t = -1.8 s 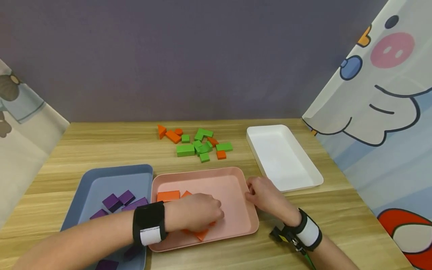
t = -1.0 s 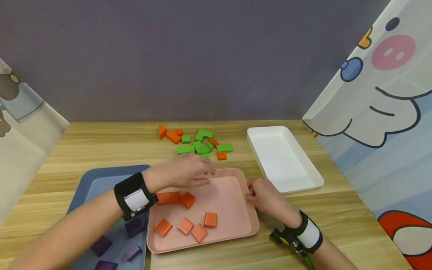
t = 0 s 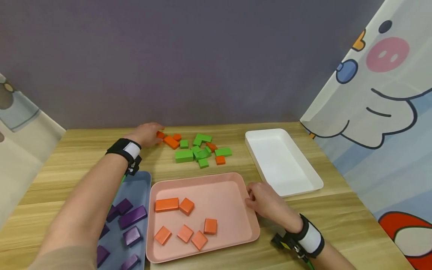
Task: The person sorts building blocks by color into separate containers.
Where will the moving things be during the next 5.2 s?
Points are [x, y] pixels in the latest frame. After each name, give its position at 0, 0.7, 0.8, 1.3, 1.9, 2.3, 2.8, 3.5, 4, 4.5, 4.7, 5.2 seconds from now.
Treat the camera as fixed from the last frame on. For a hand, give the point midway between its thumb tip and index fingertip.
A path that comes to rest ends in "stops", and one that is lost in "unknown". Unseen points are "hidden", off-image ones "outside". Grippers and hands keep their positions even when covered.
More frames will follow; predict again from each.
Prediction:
orange triangular block: [161, 135] [148, 146] [147, 147] [165, 142] [207, 179] [209, 195] [211, 201] [208, 198] stops
left hand: [164, 134] [150, 147] [150, 147] [168, 146] [209, 183] [209, 197] [209, 203] [212, 180] [177, 146] [171, 144] [171, 144] [175, 144]

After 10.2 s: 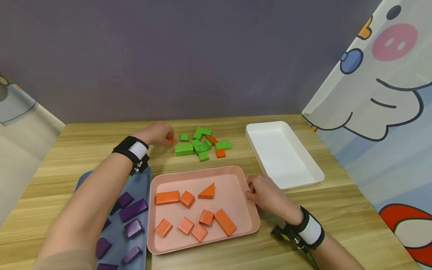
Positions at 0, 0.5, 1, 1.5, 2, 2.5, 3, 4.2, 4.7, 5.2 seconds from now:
orange cylinder block: [170, 140] [193, 140] [223, 180] [225, 202] [224, 203] [220, 202] stops
orange trapezoid block: [212, 140] [212, 140] [212, 140] [212, 140] [212, 140] [212, 140] [212, 140] [210, 140] [208, 139] [233, 180]
left hand: [171, 142] [198, 144] [224, 185] [225, 205] [224, 206] [227, 179] [217, 142] [209, 141] [209, 141] [228, 184]

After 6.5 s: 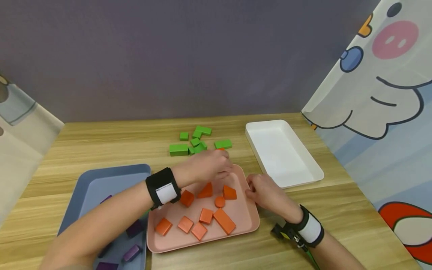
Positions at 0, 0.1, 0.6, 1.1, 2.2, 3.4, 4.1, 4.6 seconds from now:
small orange square block: [221, 150] [221, 151] [222, 153] [223, 154] [209, 152] [203, 203] [198, 205] [195, 202]
left hand: [229, 175] [227, 170] [225, 155] [225, 157] [215, 157] [205, 210] [198, 206] [194, 202]

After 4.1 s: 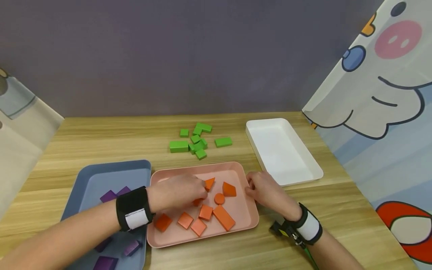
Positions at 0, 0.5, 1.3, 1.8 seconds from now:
left hand: [197, 202] [193, 199] [215, 212] unknown
right hand: [249, 189] [249, 190] [254, 181] unknown

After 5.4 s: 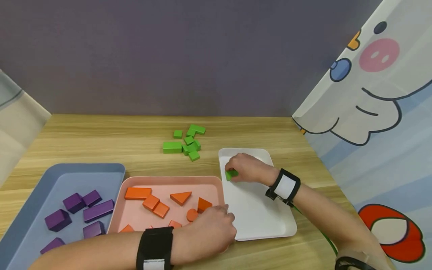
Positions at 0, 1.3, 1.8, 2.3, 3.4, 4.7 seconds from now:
green rectangular block: [198, 129] [198, 129] [196, 128] [194, 129] [222, 143] [233, 164]
right hand: [233, 178] [205, 130] [200, 128] [198, 132] [225, 146] [238, 168]

